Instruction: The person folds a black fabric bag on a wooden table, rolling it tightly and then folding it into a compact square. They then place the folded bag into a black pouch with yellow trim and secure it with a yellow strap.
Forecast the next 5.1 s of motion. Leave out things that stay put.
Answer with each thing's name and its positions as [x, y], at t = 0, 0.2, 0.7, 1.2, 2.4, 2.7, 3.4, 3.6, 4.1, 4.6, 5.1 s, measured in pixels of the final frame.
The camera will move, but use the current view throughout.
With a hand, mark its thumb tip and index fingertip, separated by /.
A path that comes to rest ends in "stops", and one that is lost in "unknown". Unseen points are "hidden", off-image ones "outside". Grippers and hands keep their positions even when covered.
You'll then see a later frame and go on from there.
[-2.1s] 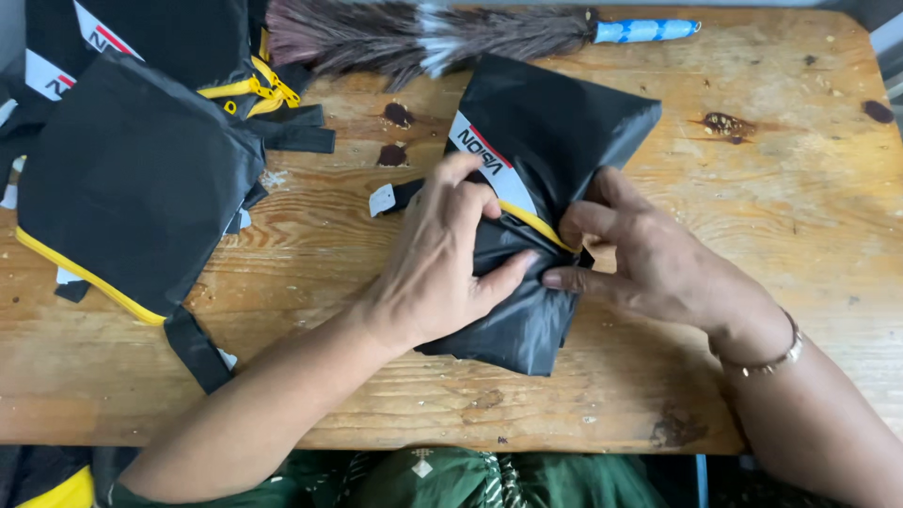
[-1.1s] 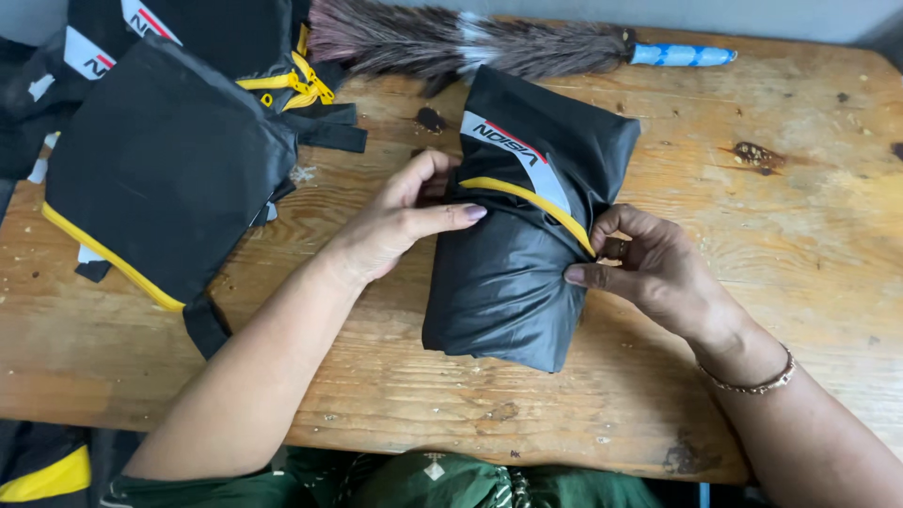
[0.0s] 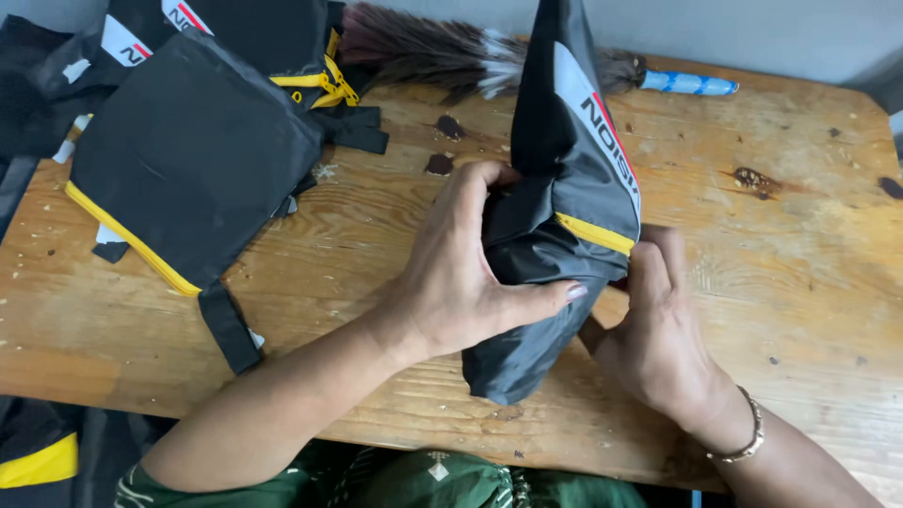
black pouch with yellow zipper: [571, 141] [551, 132] [535, 123] [518, 155] [562, 192] [553, 175] [446, 150] [429, 161] [384, 186] [396, 189] [389, 198]
folded black fabric bag: [533, 317] [537, 314] [563, 309] [557, 336] [628, 330] [612, 313] [496, 269] [470, 281] [479, 283] [502, 284] [512, 286]
left hand: [571, 288]/[519, 184] [574, 279]/[495, 180] [517, 238]/[515, 199] [532, 271]/[521, 232] [551, 297]/[531, 282] [538, 282]/[518, 259] [427, 227]/[418, 212] [413, 241]/[397, 251] [399, 267]/[387, 265] [419, 298]/[400, 284] [422, 320]/[417, 305]
right hand: [572, 305]/[603, 249] [555, 363]/[592, 233] [591, 318]/[584, 241] [577, 317]/[576, 236] [614, 306]/[676, 255] [590, 292]/[672, 243] [456, 249]/[496, 190] [428, 260]/[473, 198] [431, 338]/[420, 245] [443, 306]/[447, 226] [447, 301]/[457, 241]

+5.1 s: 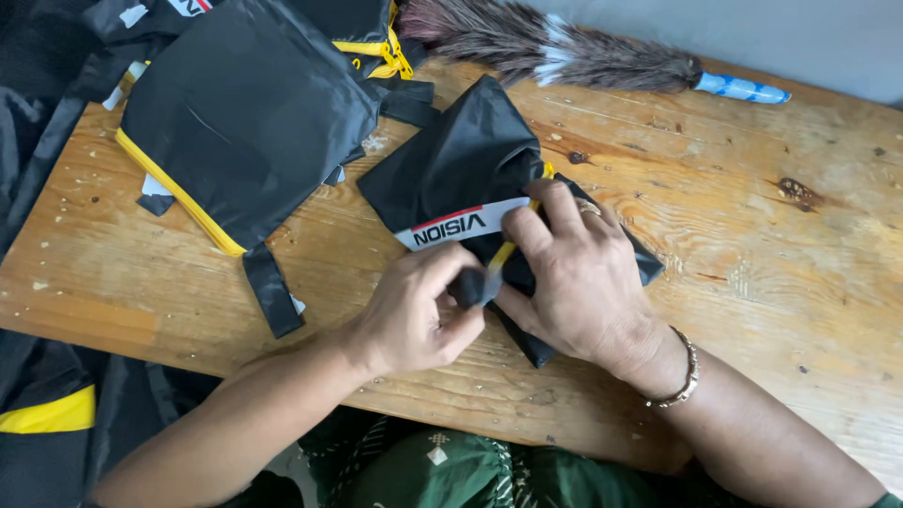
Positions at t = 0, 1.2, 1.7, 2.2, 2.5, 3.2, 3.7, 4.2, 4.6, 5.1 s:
black pouch with yellow zipper: [454, 172] [544, 93] [501, 85] [505, 94] [494, 95] [487, 124] [467, 118] [474, 119] [487, 120] [491, 116]
folded black fabric bag: [567, 271] [547, 263] [514, 262] [508, 295] [510, 293] [581, 255] [561, 270] [525, 276] stops
left hand: [477, 297]/[473, 282] [519, 271]/[517, 188] [482, 253]/[443, 145] [469, 298]/[484, 212] [457, 295]/[470, 220] [485, 292]/[519, 229] [478, 258]/[475, 177] [458, 214]/[414, 213] [450, 222]/[447, 206] [429, 222]/[424, 233]
right hand: [498, 282]/[516, 222] [575, 268]/[586, 164] [555, 243]/[585, 182] [544, 290]/[543, 233] [533, 315]/[570, 236] [525, 304]/[526, 254] [514, 373]/[539, 240] [490, 337]/[500, 266] [485, 381]/[474, 265] [497, 340]/[456, 286]

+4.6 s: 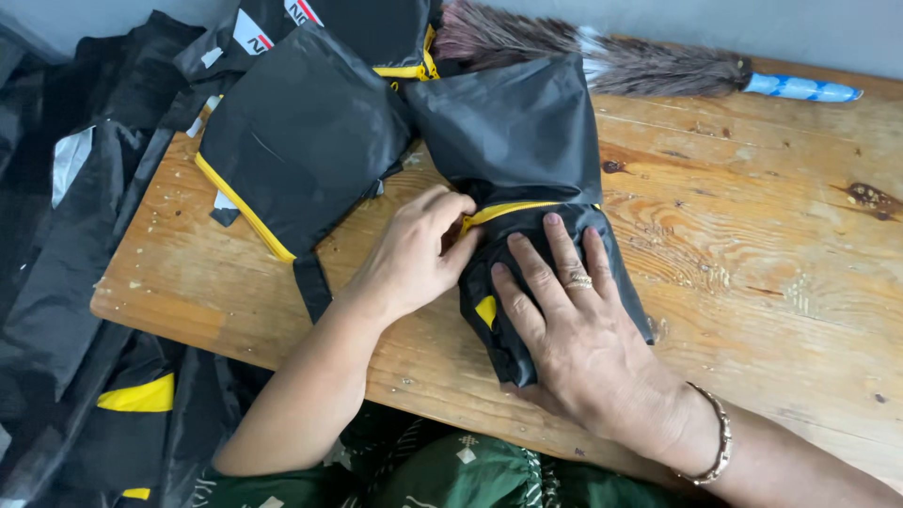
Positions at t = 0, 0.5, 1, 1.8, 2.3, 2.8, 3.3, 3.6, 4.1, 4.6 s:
black pouch with yellow zipper: [511, 134] [515, 130] [489, 120] [484, 127] [478, 121] [486, 113] [533, 83] [588, 89] [665, 108] [673, 8]
folded black fabric bag: [547, 289] [545, 287] [542, 275] [546, 272] [540, 261] [552, 247] [633, 206] [675, 207] [692, 221] [679, 176]
left hand: [477, 232]/[474, 216] [458, 232]/[453, 242] [461, 241]/[462, 236] [464, 237]/[470, 230] [470, 231]/[465, 226] [484, 222]/[480, 208] [553, 168]/[547, 146] [601, 168]/[605, 142] [636, 185]/[662, 175] [607, 126]/[495, 34]
right hand: [511, 387]/[497, 272] [522, 347]/[480, 293] [549, 336]/[496, 268] [546, 341]/[502, 254] [546, 336]/[505, 235] [536, 297]/[516, 238] [654, 222]/[634, 155] [701, 250]/[680, 165] [652, 278]/[707, 203] [719, 171]/[754, 110]

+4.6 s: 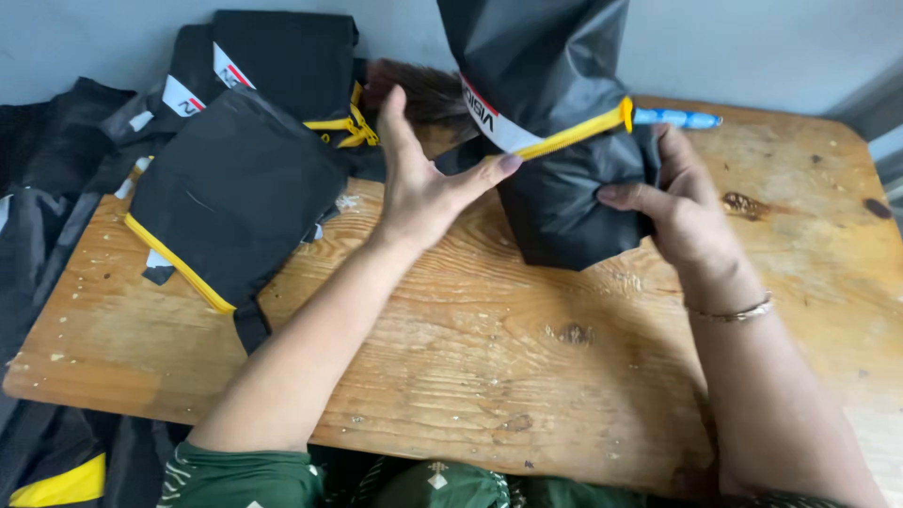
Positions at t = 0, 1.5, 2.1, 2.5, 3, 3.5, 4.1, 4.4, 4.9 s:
black pouch with yellow zipper: [543, 68] [555, 81] [540, 70] [551, 85] [535, 77] [562, 87] [555, 112] [539, 127] [547, 131]
folded black fabric bag: [576, 200] [521, 237] [515, 235] [515, 237] [512, 240] [522, 244] [546, 220] [516, 222] [507, 240]
left hand: [505, 164]/[405, 92] [527, 230]/[479, 137] [520, 218]/[476, 135] [520, 213]/[471, 143] [526, 216]/[484, 138] [508, 230]/[514, 162] [513, 166]/[500, 163] [478, 165]/[462, 173] [463, 177]/[460, 173]
right hand: [605, 194]/[623, 143] [555, 214]/[602, 161] [561, 200]/[580, 162] [571, 198]/[577, 188] [567, 216]/[586, 151] [555, 206]/[583, 183] [584, 177]/[604, 178] [571, 191]/[583, 192] [564, 199]/[560, 194]

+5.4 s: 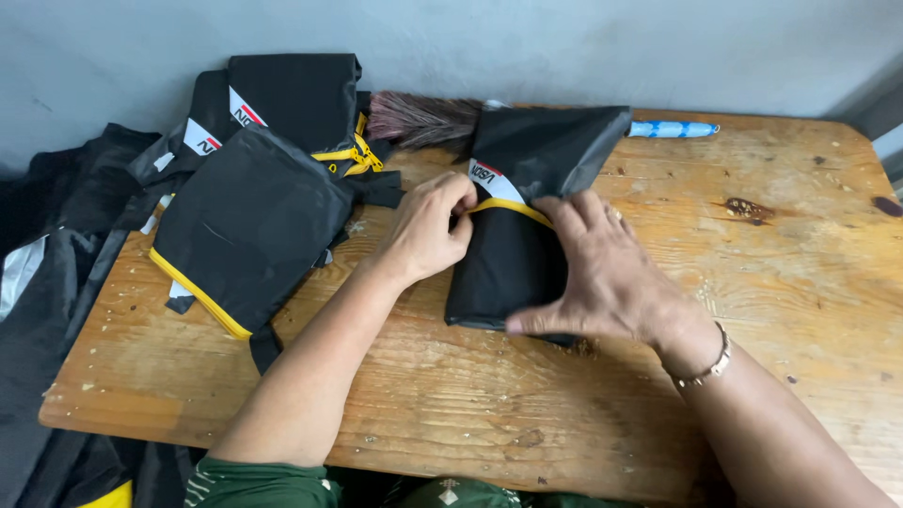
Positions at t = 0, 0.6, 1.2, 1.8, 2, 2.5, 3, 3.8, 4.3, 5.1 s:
black pouch with yellow zipper: [543, 155] [545, 152] [518, 119] [499, 136] [491, 127] [524, 135] [550, 143] [532, 130] [508, 142] [499, 129]
folded black fabric bag: [511, 268] [514, 274] [535, 268] [530, 251] [515, 252] [524, 267] [532, 289] [523, 255] [504, 263] [490, 234]
left hand: [462, 216]/[468, 209] [473, 235]/[471, 229] [505, 291]/[486, 225] [499, 226]/[524, 192] [529, 223]/[524, 186] [515, 221]/[513, 216] [543, 236]/[535, 235] [489, 206]/[481, 206] [504, 242]/[468, 193] [466, 216]/[458, 193]
right hand: [510, 334]/[538, 201] [507, 303]/[540, 225] [584, 217]/[567, 188] [533, 240]/[550, 183] [545, 232]/[547, 182] [556, 215]/[561, 207] [555, 225]/[562, 222] [558, 302]/[565, 202] [542, 265]/[550, 202] [556, 228]/[563, 194]

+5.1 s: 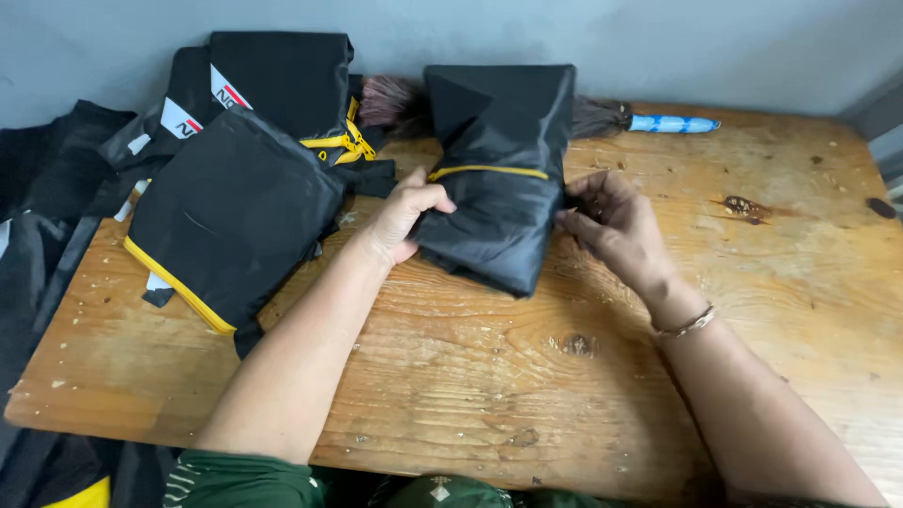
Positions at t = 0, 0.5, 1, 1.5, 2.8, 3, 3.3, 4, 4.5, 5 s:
black pouch with yellow zipper: [501, 121] [513, 110] [526, 124] [532, 131] [494, 116] [491, 119] [508, 130] [510, 141] [480, 144] [474, 136]
folded black fabric bag: [488, 230] [494, 243] [501, 251] [485, 261] [491, 242] [492, 245] [494, 256] [502, 267] [503, 256] [487, 267]
left hand: [465, 211]/[456, 187] [504, 219]/[461, 186] [513, 223]/[456, 167] [500, 210]/[463, 179] [443, 210]/[422, 187] [445, 217]/[426, 191] [453, 213]/[438, 203] [471, 230]/[453, 223] [479, 240]/[417, 202] [440, 262]/[428, 183]
right hand: [556, 226]/[564, 190] [543, 232]/[564, 190] [539, 230]/[561, 220] [526, 241]/[563, 236] [515, 288]/[538, 193] [515, 295]/[524, 194] [521, 287]/[528, 217] [514, 249]/[538, 212] [546, 285]/[546, 180] [544, 229]/[548, 183]

